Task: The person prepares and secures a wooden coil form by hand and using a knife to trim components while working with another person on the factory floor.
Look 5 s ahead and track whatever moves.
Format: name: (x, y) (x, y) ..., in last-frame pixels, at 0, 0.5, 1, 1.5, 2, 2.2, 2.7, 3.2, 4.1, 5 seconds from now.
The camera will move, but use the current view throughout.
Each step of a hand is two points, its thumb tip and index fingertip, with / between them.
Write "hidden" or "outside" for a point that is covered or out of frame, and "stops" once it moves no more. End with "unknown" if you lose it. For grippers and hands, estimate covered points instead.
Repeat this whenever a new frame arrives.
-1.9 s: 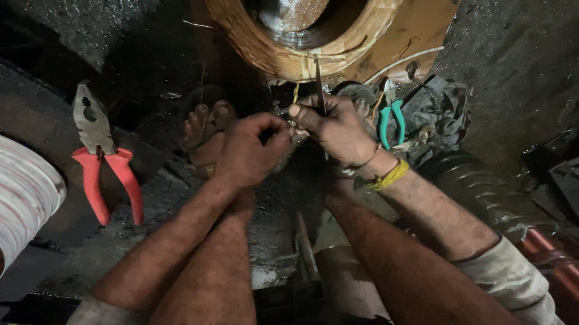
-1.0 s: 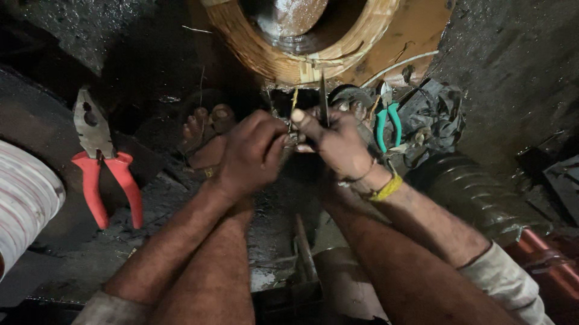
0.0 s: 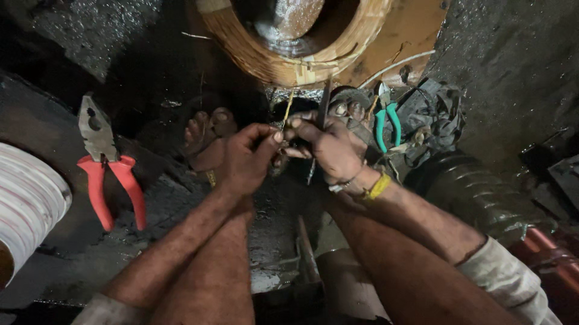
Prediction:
steel knife: (322, 113) (321, 122) (320, 110) (322, 117) (323, 118) (321, 120) (315, 116) (311, 125) (322, 128) (320, 111)
paper-wrapped wire lead: (288, 112) (288, 114) (292, 109) (291, 113) (288, 112) (292, 113) (292, 111) (290, 114) (289, 114) (301, 107)
left hand: (278, 136)/(280, 137) (280, 139)/(284, 142) (282, 142)/(278, 136) (280, 139)/(279, 137) (276, 139)/(275, 137) (278, 140)/(278, 138) (286, 147)/(279, 137) (283, 143)/(278, 141) (282, 140)/(287, 135) (285, 147)/(285, 135)
right hand: (297, 122)/(290, 122) (303, 147)/(286, 128) (290, 126)/(292, 123) (293, 132)/(287, 126) (299, 140)/(287, 127) (301, 151)/(283, 128) (284, 132)/(282, 126) (287, 134)/(281, 142) (301, 138)/(298, 133) (294, 122)/(294, 130)

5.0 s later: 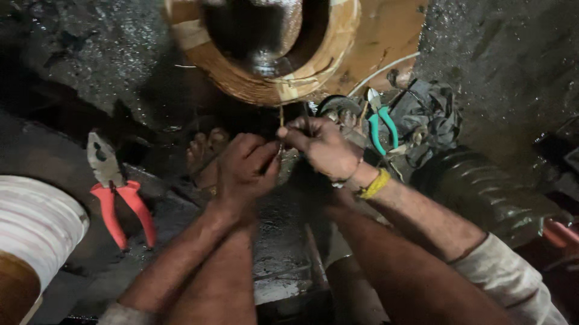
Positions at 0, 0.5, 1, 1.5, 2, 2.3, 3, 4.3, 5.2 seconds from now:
steel knife: (308, 121) (313, 123) (313, 129) (308, 146) (330, 94) (341, 114) (321, 134) (346, 116) (333, 128)
paper-wrapped wire lead: (281, 121) (282, 120) (283, 124) (288, 125) (302, 107) stops
paper-wrapped wire lead: hidden hidden hidden hidden (289, 77) (295, 100) (289, 119) (302, 105) (296, 112)
left hand: (276, 158)/(274, 147) (285, 151)/(287, 155) (288, 159)/(284, 157) (258, 86)/(270, 116) (261, 84)/(280, 112) (288, 100)/(297, 112) (292, 102)/(296, 110) (277, 92)/(274, 91) (284, 119)/(272, 121)
right hand: (284, 134)/(285, 141) (285, 135)/(284, 139) (285, 142)/(286, 142) (290, 145)/(299, 153) (343, 88)/(326, 51) (312, 125)/(310, 127) (289, 146)/(297, 144) (314, 122)/(308, 134) (309, 134)/(304, 143)

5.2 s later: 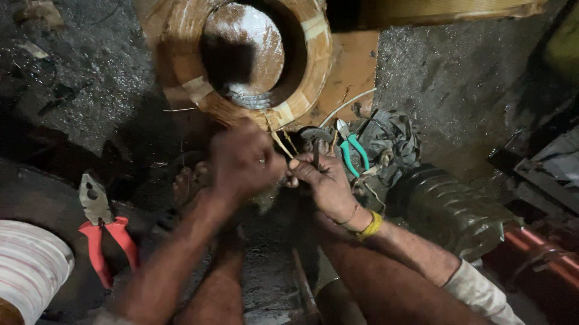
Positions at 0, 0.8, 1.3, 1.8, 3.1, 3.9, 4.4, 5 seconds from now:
steel knife: (317, 157) (297, 166) (313, 113) (296, 103) (285, 130) (273, 137) stops
paper-wrapped wire lead: (282, 146) (275, 153) (269, 159) (267, 144) (265, 160) (260, 164) (269, 167) (264, 167)
left hand: (272, 153)/(261, 155) (269, 136)/(280, 134) (271, 144)/(274, 143) (269, 147)/(267, 151) (266, 145)/(260, 143) (261, 151)/(264, 151) (268, 147)/(264, 145) (266, 144)/(268, 144)
right hand: (295, 164)/(292, 173) (279, 174)/(278, 183) (298, 120)/(300, 106) (281, 115)/(282, 90) (297, 128)/(270, 106) (282, 131)/(261, 115) (289, 132)/(256, 115) (291, 136)/(257, 117)

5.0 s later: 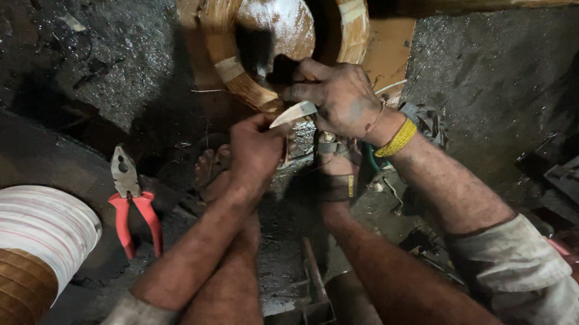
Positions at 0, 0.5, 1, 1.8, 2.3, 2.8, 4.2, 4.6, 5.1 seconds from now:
paper-wrapped wire lead: (287, 146) (285, 145) (290, 145) (282, 150) (276, 147) (275, 150) (286, 149) stops
left hand: (291, 123)/(292, 124) (285, 128)/(291, 127) (293, 130)/(294, 125) (289, 124)/(293, 129) (288, 119)/(297, 118) (286, 126)/(294, 126) (287, 139)/(293, 136) (290, 140)/(290, 138) (286, 135)/(287, 136)
right hand: (318, 115)/(286, 92) (316, 115)/(288, 95) (312, 112)/(285, 91) (306, 113)/(287, 93) (317, 112)/(287, 93) (311, 114)/(291, 93) (316, 113)/(285, 96) (313, 116)/(283, 94) (316, 108)/(283, 93)

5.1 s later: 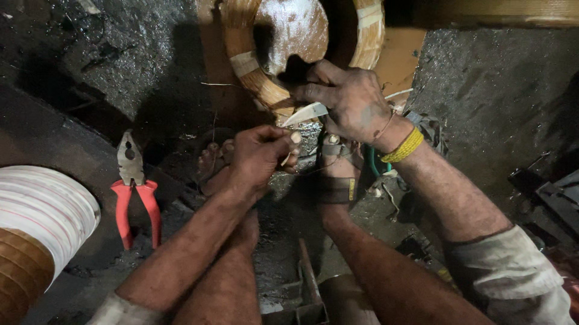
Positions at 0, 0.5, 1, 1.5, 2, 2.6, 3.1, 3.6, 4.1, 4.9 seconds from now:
steel knife: (310, 112) (311, 112) (313, 111) (312, 112) (309, 118) (313, 121) (312, 124) (317, 117) (358, 163) (338, 148)
paper-wrapped wire lead: (290, 149) (296, 138) (294, 140) (292, 143) (293, 147) (295, 156) (294, 150) (294, 151) (313, 131) (311, 129)
left hand: (295, 136)/(296, 137) (298, 144)/(300, 144) (296, 150)/(293, 150) (295, 128)/(297, 129) (297, 130)/(301, 130) (303, 134)/(308, 140) (298, 134)/(294, 126) (305, 132)/(306, 134) (317, 140)/(316, 129) (310, 126)/(319, 119)
right hand: (327, 112)/(297, 94) (324, 110)/(297, 93) (323, 113)/(300, 93) (324, 115)/(313, 102) (317, 119)/(297, 100) (308, 120)/(304, 102) (312, 119)/(302, 104) (323, 119)/(306, 98) (337, 183)/(337, 160) (341, 175)/(345, 140)

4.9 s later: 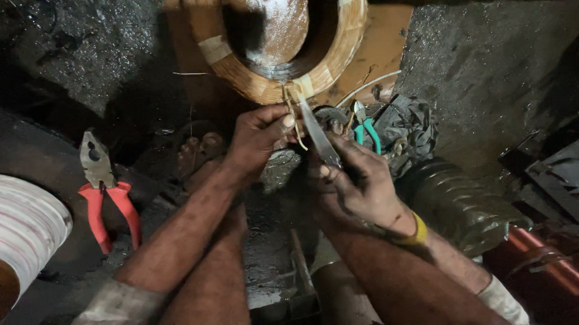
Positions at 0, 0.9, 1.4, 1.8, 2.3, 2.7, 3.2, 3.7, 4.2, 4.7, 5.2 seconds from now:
steel knife: (322, 143) (310, 127) (303, 112) (300, 109) (320, 134) (318, 134) (303, 114) (314, 131) (312, 121) (310, 132) (325, 120)
left hand: (292, 119)/(302, 111) (292, 118)/(299, 113) (293, 119)/(297, 115) (292, 117)/(295, 111) (293, 116)/(298, 110) (296, 121)/(301, 114) (296, 122)/(301, 113) (295, 123)/(304, 120) (297, 124)/(301, 125) (295, 134)/(301, 127) (300, 128)/(297, 131)
right hand: (327, 170)/(329, 133) (325, 163)/(322, 128) (324, 152)/(317, 114) (320, 149)/(314, 116) (331, 162)/(324, 127) (337, 173)/(329, 141) (323, 156)/(318, 123) (324, 160)/(323, 129) (326, 160)/(325, 130) (322, 167)/(323, 137) (333, 134)/(335, 118)

